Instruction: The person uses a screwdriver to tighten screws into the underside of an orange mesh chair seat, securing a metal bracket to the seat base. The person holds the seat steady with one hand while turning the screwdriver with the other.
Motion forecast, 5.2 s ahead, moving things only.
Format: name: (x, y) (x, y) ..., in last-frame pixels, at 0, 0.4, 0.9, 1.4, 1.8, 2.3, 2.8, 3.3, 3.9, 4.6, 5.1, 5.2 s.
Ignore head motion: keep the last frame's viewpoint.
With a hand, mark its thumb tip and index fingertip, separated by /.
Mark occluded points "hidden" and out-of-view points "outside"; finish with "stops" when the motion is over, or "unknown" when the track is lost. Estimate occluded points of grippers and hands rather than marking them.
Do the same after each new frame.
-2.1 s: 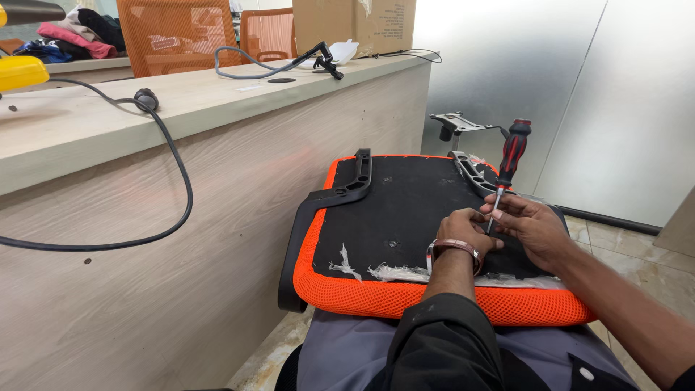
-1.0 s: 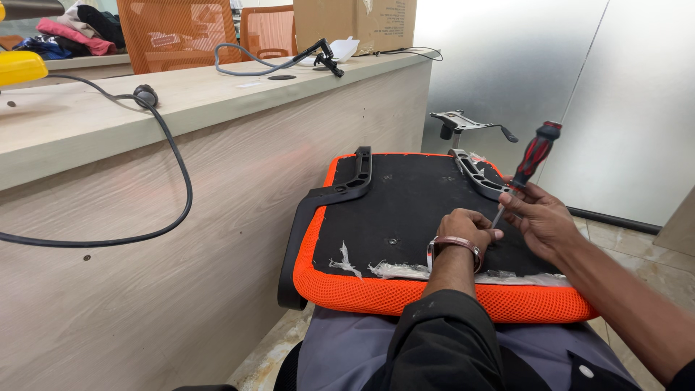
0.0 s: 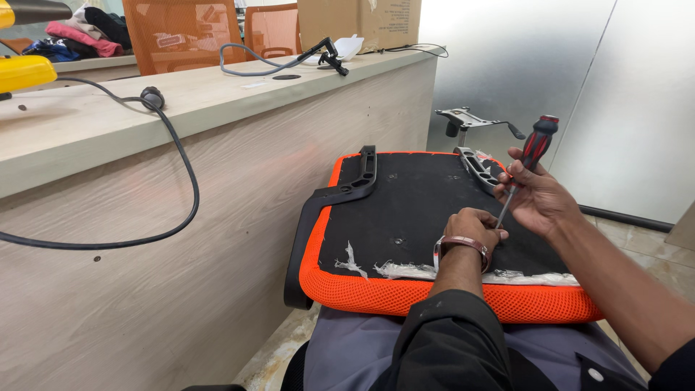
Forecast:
red and black screwdriver: (528, 161) (518, 165) (513, 165) (518, 165) (516, 166) (530, 167) (532, 167) (534, 167) (522, 166) stops
right hand: (516, 158)/(509, 150) (523, 167)/(512, 158) (518, 171)/(511, 165) (524, 173)/(519, 167) (522, 173)/(512, 169) (533, 174)/(522, 168) (511, 178)/(529, 163) (522, 173)/(528, 164) (525, 178)/(520, 167) (526, 173)/(516, 169) stops

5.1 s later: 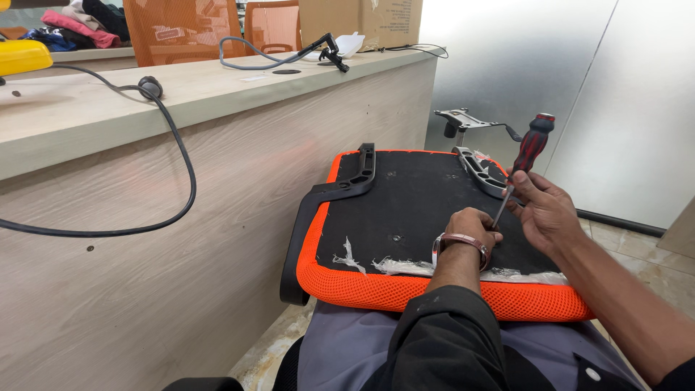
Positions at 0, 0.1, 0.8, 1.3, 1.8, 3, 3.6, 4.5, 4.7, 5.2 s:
right hand: (520, 174)/(511, 173) (525, 174)/(512, 170) (506, 187)/(507, 180) (507, 191)/(511, 178) (507, 193)/(512, 173) (508, 192)/(514, 178) (509, 190)/(528, 176) (501, 201)/(508, 178) (501, 201)/(507, 180) (500, 198)/(517, 177)

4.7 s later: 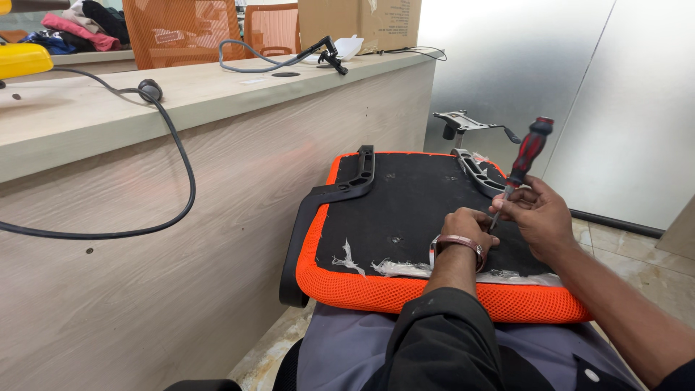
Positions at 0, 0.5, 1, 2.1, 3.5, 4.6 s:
red and black screwdriver: (520, 167) (520, 168) (523, 169) (523, 168) (539, 176) (556, 182)
left hand: (497, 243)/(492, 223) (494, 244)/(496, 227) (491, 239)/(493, 226) (491, 243)/(495, 226) (501, 235)/(500, 223) (498, 235)/(507, 225)
right hand: (500, 202)/(506, 181) (499, 199)/(516, 178) (502, 198)/(505, 181) (504, 199)/(506, 182) (515, 199)/(517, 177) (542, 184)/(538, 175)

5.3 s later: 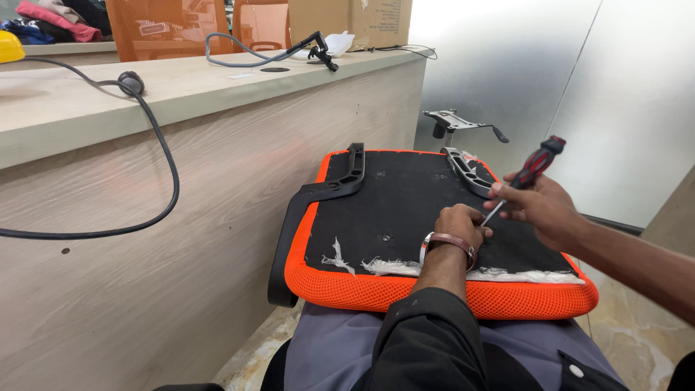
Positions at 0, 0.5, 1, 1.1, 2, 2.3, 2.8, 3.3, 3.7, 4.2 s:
red and black screwdriver: (525, 177) (558, 194) (535, 175) (538, 179) (548, 187) (532, 177) (522, 172) (528, 173) (529, 173) (538, 175)
left hand: (491, 233)/(486, 222) (504, 241)/(501, 229) (492, 237)/(492, 221) (490, 239)/(493, 223) (498, 232)/(500, 226) (499, 229)/(494, 220) (502, 229)/(494, 226) (501, 227)/(496, 222) (503, 229)/(495, 223) (515, 227)/(509, 224)
right hand: (500, 187)/(504, 181) (547, 200)/(537, 201) (521, 186)/(531, 169) (525, 190)/(540, 166) (539, 186)/(535, 180) (530, 183)/(528, 170) (515, 192)/(515, 173) (520, 189)/(517, 175) (520, 193)/(514, 175) (528, 192)/(521, 182)

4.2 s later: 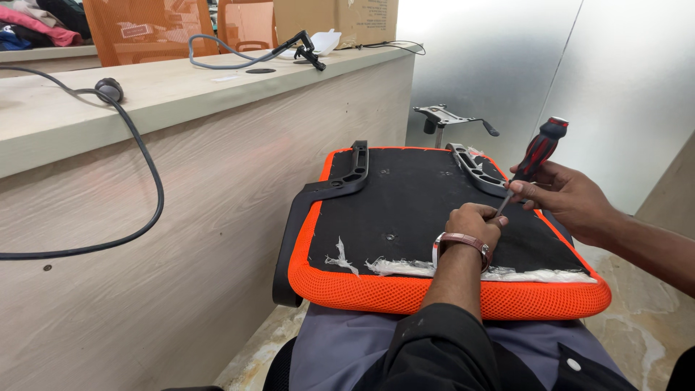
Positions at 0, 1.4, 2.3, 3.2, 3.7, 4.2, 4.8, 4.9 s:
red and black screwdriver: (528, 167) (529, 165) (533, 167) (535, 168) (539, 168) (543, 172) stops
right hand: (519, 184)/(512, 175) (522, 187)/(511, 169) (523, 184)/(520, 171) (532, 188)/(523, 165) (534, 186)/(527, 166) (536, 186)/(533, 158) (533, 184)/(537, 167) (533, 181)/(535, 167)

